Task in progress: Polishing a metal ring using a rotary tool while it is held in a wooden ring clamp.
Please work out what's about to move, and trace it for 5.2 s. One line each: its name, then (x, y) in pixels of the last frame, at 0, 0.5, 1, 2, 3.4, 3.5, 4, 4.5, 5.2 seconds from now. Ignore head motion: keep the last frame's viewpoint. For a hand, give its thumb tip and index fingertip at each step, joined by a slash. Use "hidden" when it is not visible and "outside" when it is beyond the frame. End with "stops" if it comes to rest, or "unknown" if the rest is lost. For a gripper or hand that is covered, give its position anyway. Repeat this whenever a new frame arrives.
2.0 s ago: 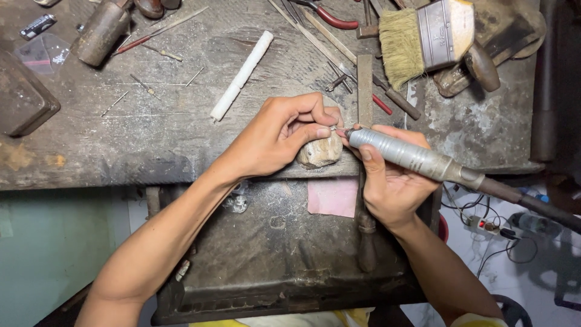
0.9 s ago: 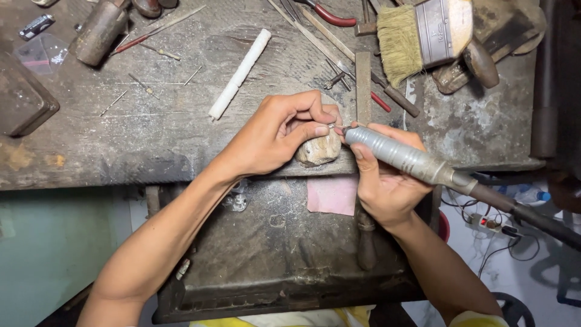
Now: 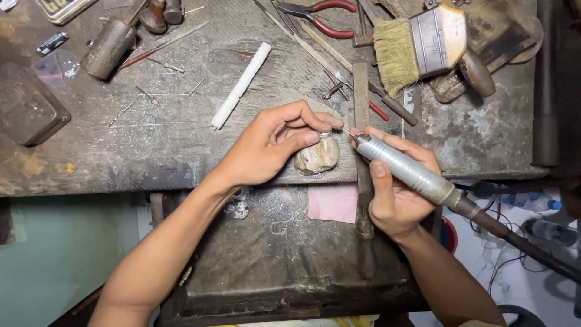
silver rotary tool handpiece: (411, 173) (413, 172) (415, 172) (400, 197) (403, 167) (403, 167) (403, 165) (398, 172) (397, 168)
small silver ring: (324, 134) (323, 133) (293, 122) (293, 122) (325, 136) stops
white wax stick: (241, 85) (241, 85) (249, 73) (330, 144) (256, 95) stops
left hand: (319, 136)/(323, 135) (318, 134)/(323, 130) (282, 117)/(280, 101) (310, 167)/(317, 154) (319, 136)/(321, 140) (318, 134)/(323, 136) (321, 138)/(321, 138) stops
right hand: (375, 161)/(391, 142) (377, 161)/(395, 140) (380, 160)/(395, 142) (359, 197)/(372, 168) (368, 159)/(382, 143) (369, 158)/(382, 142) (366, 158)/(380, 142) (350, 155)/(366, 139) (347, 153)/(363, 137)

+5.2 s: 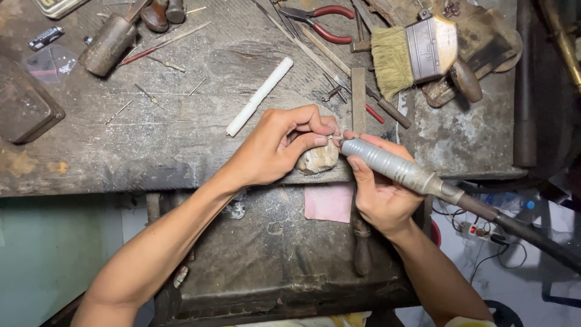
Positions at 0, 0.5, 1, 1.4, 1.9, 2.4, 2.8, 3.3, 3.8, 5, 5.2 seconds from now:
silver rotary tool handpiece: (397, 167) (396, 168) (397, 166) (397, 164) (394, 164) (397, 168) (422, 173) (408, 176) (407, 178) (417, 179) (412, 181)
small silver ring: (330, 138) (330, 139) (331, 139) (332, 138) (331, 137) (330, 137) (328, 134) (319, 133) (293, 133) stops
left hand: (325, 138)/(325, 140) (325, 138)/(324, 140) (326, 138)/(325, 140) (326, 137)/(324, 141) (326, 137)/(323, 139) (324, 136)/(323, 138) (324, 135)/(332, 130) (314, 136)/(317, 114) (289, 138)/(307, 123) (332, 200)/(342, 194) (271, 128)/(287, 136)
right hand: (349, 153)/(364, 138) (347, 153)/(365, 138) (346, 154)/(361, 138) (350, 152)/(365, 138) (346, 154)/(362, 137) (352, 154)/(366, 139) (380, 157)/(391, 143) (366, 166)/(373, 149) (365, 170)/(372, 150) (387, 175)/(390, 152) (381, 179)/(385, 154)

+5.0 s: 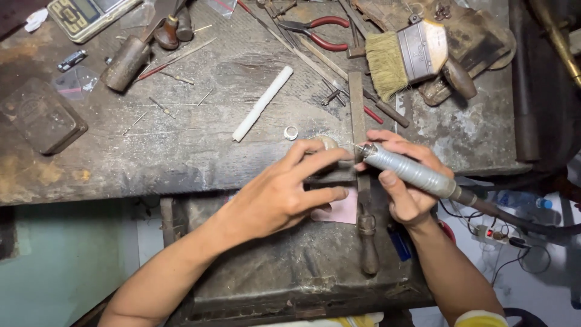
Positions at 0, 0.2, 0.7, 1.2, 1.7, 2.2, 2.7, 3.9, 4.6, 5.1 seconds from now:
silver rotary tool handpiece: (413, 173) (409, 175) (396, 182) (399, 178) (414, 157) (398, 159) stops
small silver ring: (290, 133) (290, 133) (290, 133) (302, 133) (313, 133) (325, 133) stops
white wax stick: (263, 103) (263, 103) (314, 131) (312, 118) (241, 89) stops
left hand: (332, 196)/(342, 190) (272, 130)/(288, 137) (302, 161)/(305, 152) (298, 153)/(303, 144) (301, 135)/(317, 124) (319, 135)/(324, 132) (323, 135)/(325, 134) stops
right hand: (385, 171)/(387, 149) (379, 174)/(382, 151) (359, 180)/(367, 156) (364, 174)/(371, 155) (390, 156)/(392, 136) (363, 152)/(372, 138) (359, 150)/(371, 139) (364, 152)/(376, 140) (362, 153)/(375, 140) (355, 153)/(370, 140)

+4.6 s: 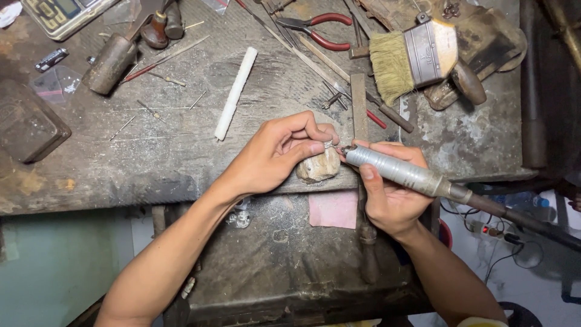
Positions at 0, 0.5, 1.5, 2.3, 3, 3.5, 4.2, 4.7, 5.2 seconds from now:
right hand: (364, 163)/(378, 149) (357, 164)/(373, 150) (359, 162)/(374, 148) (356, 161)/(372, 147) (354, 160)/(370, 147) (353, 161)/(369, 147) (348, 162)/(369, 147) (353, 162)/(372, 150) (342, 162)/(363, 151)

